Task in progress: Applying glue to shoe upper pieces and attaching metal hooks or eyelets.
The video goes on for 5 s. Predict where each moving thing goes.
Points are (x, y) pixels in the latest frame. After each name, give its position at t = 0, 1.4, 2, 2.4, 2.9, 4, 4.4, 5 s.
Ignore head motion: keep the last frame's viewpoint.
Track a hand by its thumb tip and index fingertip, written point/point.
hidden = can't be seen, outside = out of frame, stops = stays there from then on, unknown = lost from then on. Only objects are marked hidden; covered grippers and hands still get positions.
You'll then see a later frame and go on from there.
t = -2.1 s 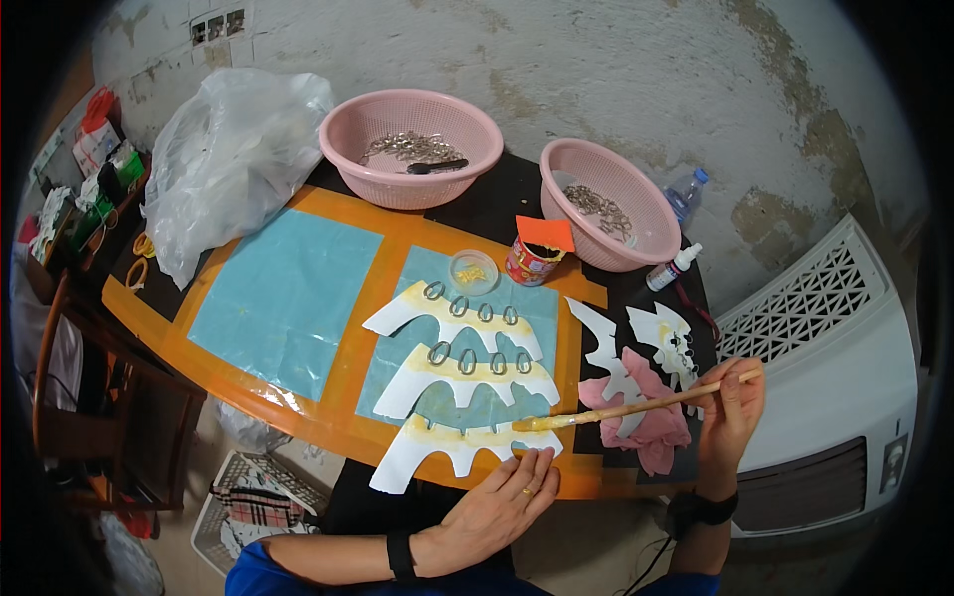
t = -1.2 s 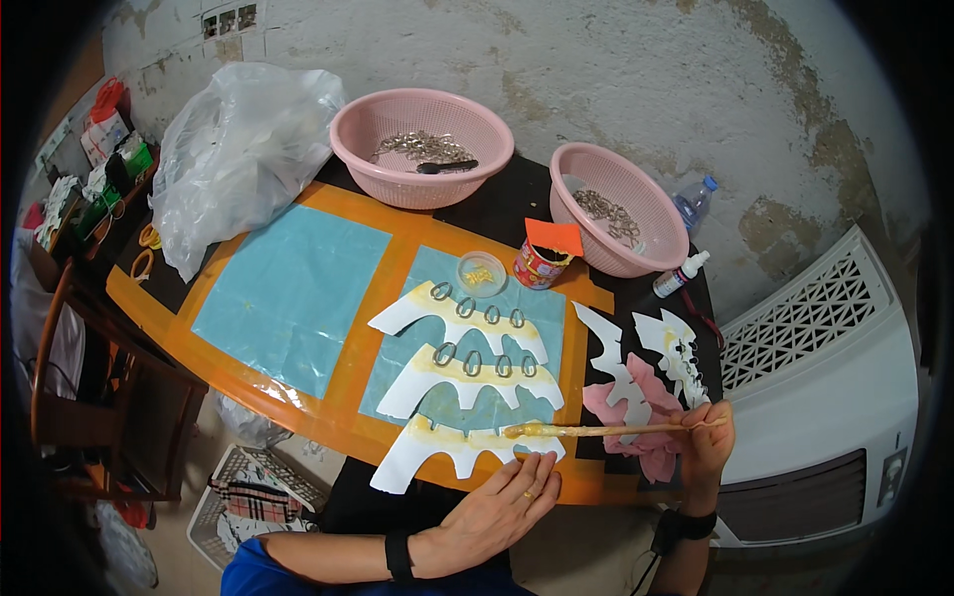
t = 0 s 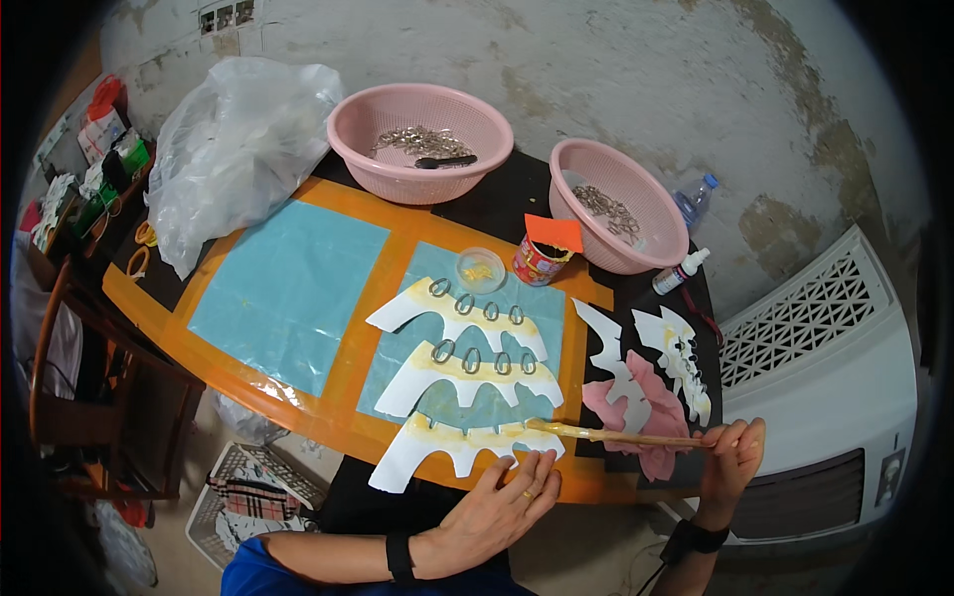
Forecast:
wooden glue brush: (626, 438) (599, 441) (595, 437) (575, 450) (601, 444) (659, 418) (680, 331) (554, 292)
left hand: (526, 506)/(551, 475) (528, 506)/(550, 475) (530, 506)/(551, 475) (532, 506)/(551, 477) (531, 507)/(550, 477) (537, 502)/(566, 469) (548, 508)/(576, 471) (375, 461)/(358, 439)
right hand: (725, 439)/(740, 441) (704, 427)/(719, 429) (702, 427)/(719, 428) (692, 433)/(705, 435) (704, 437)/(722, 441) (751, 445)/(759, 446) (765, 362)/(767, 351) (637, 301)/(628, 302)

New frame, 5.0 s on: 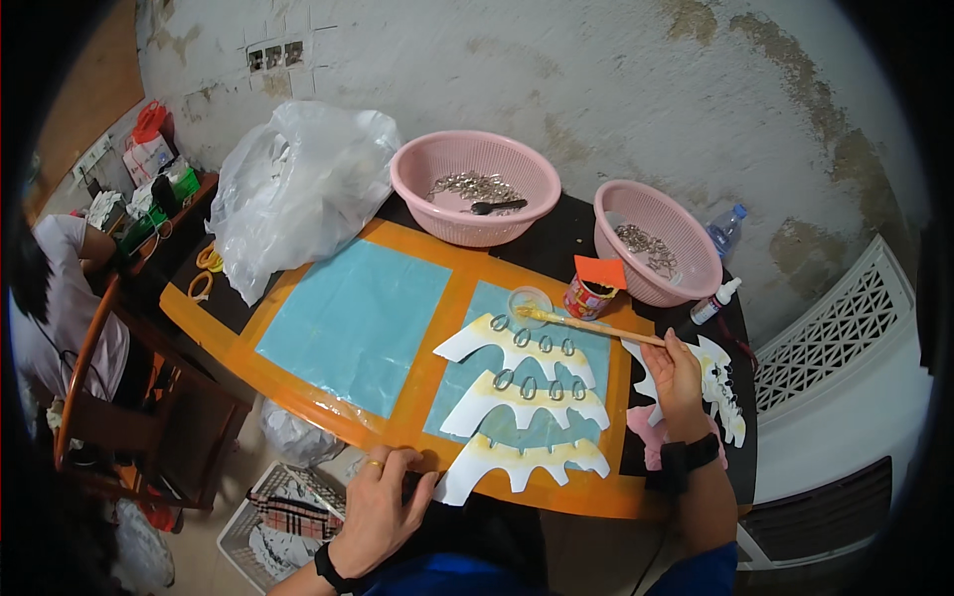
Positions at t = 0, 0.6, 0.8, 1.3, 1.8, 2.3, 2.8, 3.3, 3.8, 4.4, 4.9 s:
wooden glue brush: (599, 328) (604, 346) (607, 347) (593, 344) stops
white shoe upper piece: (519, 462) (520, 465) (525, 467) (505, 462) (343, 372) (334, 363) stops
left hand: (433, 480)/(419, 459) (468, 485)/(455, 454) (475, 493)/(467, 454) (434, 487)/(460, 469) (283, 370)/(291, 348) (277, 358)/(284, 341) (264, 341)/(263, 328) (278, 330)/(265, 318) (277, 332)/(265, 321) (279, 349)/(259, 328) (370, 442)/(363, 414)
right hand: (675, 333)/(667, 335) (673, 365)/(673, 353) (672, 375)/(673, 355) (566, 414)/(521, 421) (376, 327)/(375, 355) (398, 333)/(397, 322) (687, 260)/(684, 255) (658, 276)/(657, 264) (655, 283)/(656, 277) (588, 243)/(591, 243) (380, 428)/(380, 418)

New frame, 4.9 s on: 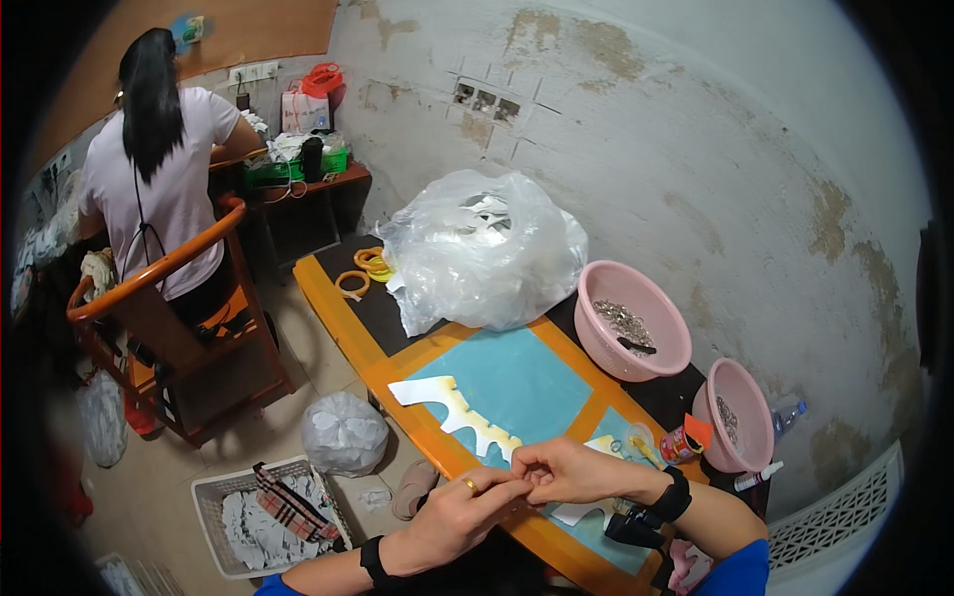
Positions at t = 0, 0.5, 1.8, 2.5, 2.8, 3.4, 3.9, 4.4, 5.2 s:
left hand: (511, 506)/(529, 484) (453, 462)/(458, 455) (454, 450)/(455, 435) (449, 439)/(445, 421) (448, 435)/(444, 419) (444, 436)/(446, 412) (446, 424)/(449, 398) (446, 397)/(441, 377) (446, 418)/(444, 401)
right hand: (523, 497)/(523, 489) (469, 441)/(461, 433) (469, 381)/(471, 384) (462, 390)/(468, 389) (462, 388)/(467, 386) (463, 389)/(465, 385) (459, 393)/(460, 386) (460, 383)/(459, 382) (485, 391)/(490, 378)

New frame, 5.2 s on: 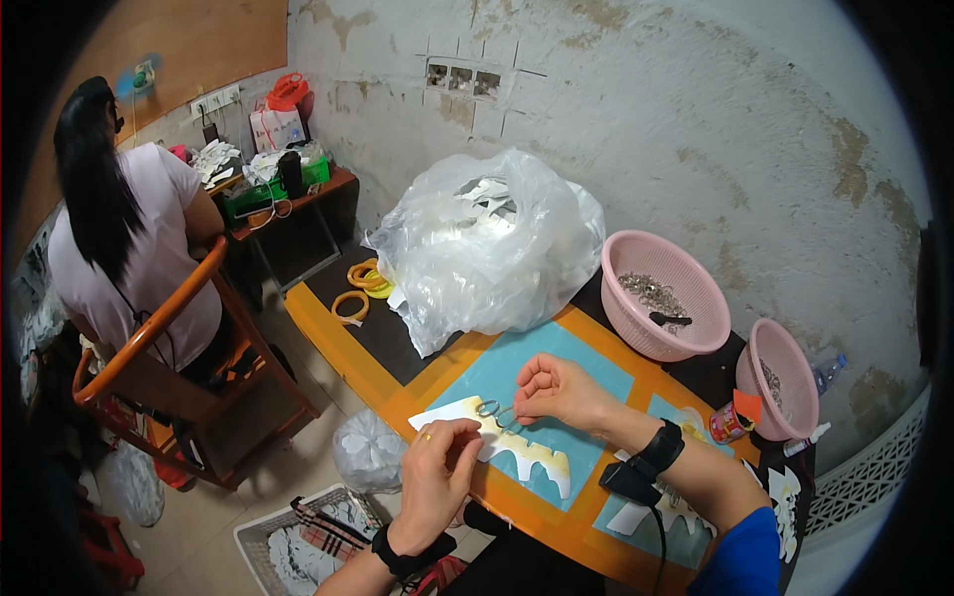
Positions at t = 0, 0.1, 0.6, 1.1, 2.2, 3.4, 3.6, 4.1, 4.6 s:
left hand: (478, 443)/(472, 425) (472, 448)/(470, 428) (478, 451)/(487, 415) (479, 451)/(495, 415) (470, 445)/(481, 407) (478, 448)/(494, 410) (478, 448)/(497, 409) (478, 463)/(482, 435) (485, 459)/(489, 432)
right hand: (516, 405)/(519, 387) (519, 410)/(521, 388) (511, 416)/(510, 392) (508, 416)/(508, 392) (519, 408)/(512, 394) (506, 430)/(497, 412) (510, 425)/(503, 404) (650, 318)/(646, 312) (655, 313)/(655, 309)

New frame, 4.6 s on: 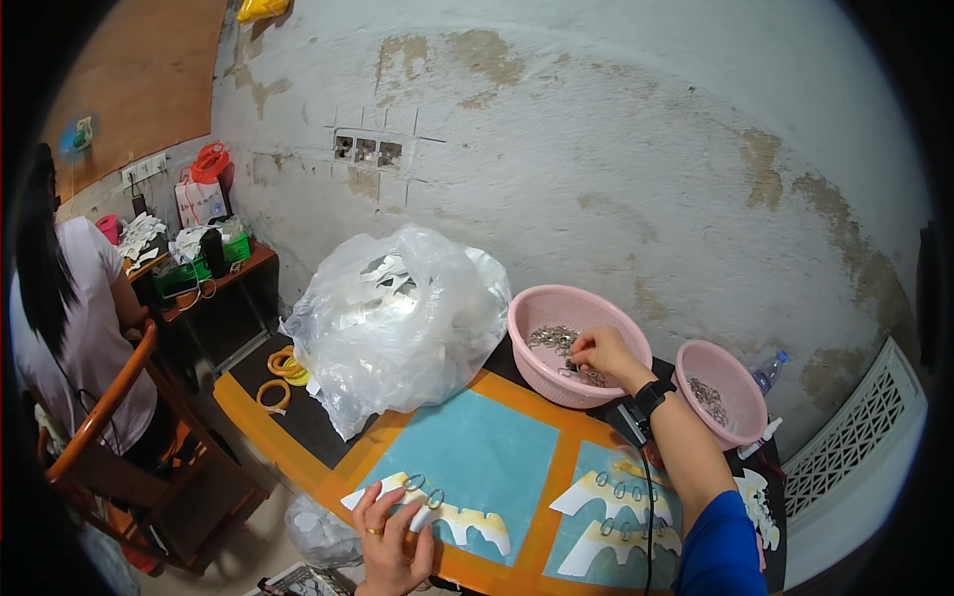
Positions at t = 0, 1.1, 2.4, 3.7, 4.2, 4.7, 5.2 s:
oval metal ring: hidden (471, 534) (461, 508) stops
oval metal ring: hidden (489, 532) (488, 508) (487, 505) (489, 511) stops
left hand: (422, 529)/(417, 504) (448, 531)/(442, 516) (439, 529)/(453, 497) (438, 529)/(452, 493) (446, 532)/(451, 497) (456, 540)/(475, 501) (461, 547)/(486, 497)
right hand: (572, 361)/(572, 358) (459, 525)/(450, 513) (462, 500)/(463, 495) (475, 496)/(472, 492) (484, 502)/(475, 478) stops

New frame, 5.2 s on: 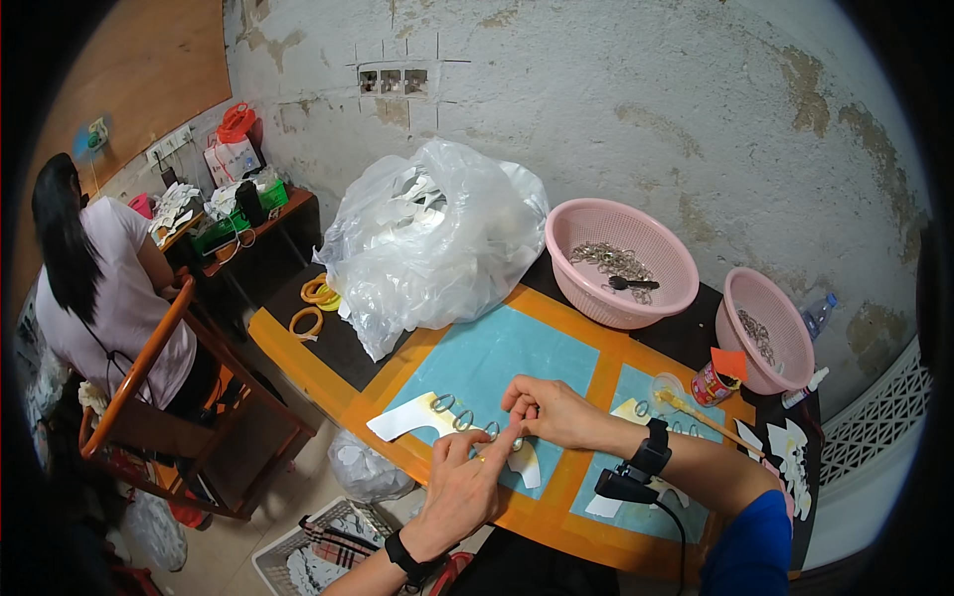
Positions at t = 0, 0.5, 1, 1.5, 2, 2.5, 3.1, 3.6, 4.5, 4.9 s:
left hand: (489, 477)/(516, 421) (491, 476)/(519, 420) (491, 476)/(517, 422) (488, 467)/(515, 423) (460, 450)/(456, 415) (454, 433)/(451, 406) (469, 429)/(443, 389) (472, 432)/(443, 387) (465, 445)/(442, 405) (437, 495)/(412, 456)
right hand: (512, 430)/(511, 410) (518, 423)/(512, 413) (519, 424)/(514, 412) (524, 425)/(514, 409) (555, 414)/(550, 401) (707, 448)/(692, 442) (754, 424)/(699, 446) (761, 435)/(722, 448) (706, 500)/(701, 488) (744, 431)/(728, 435)

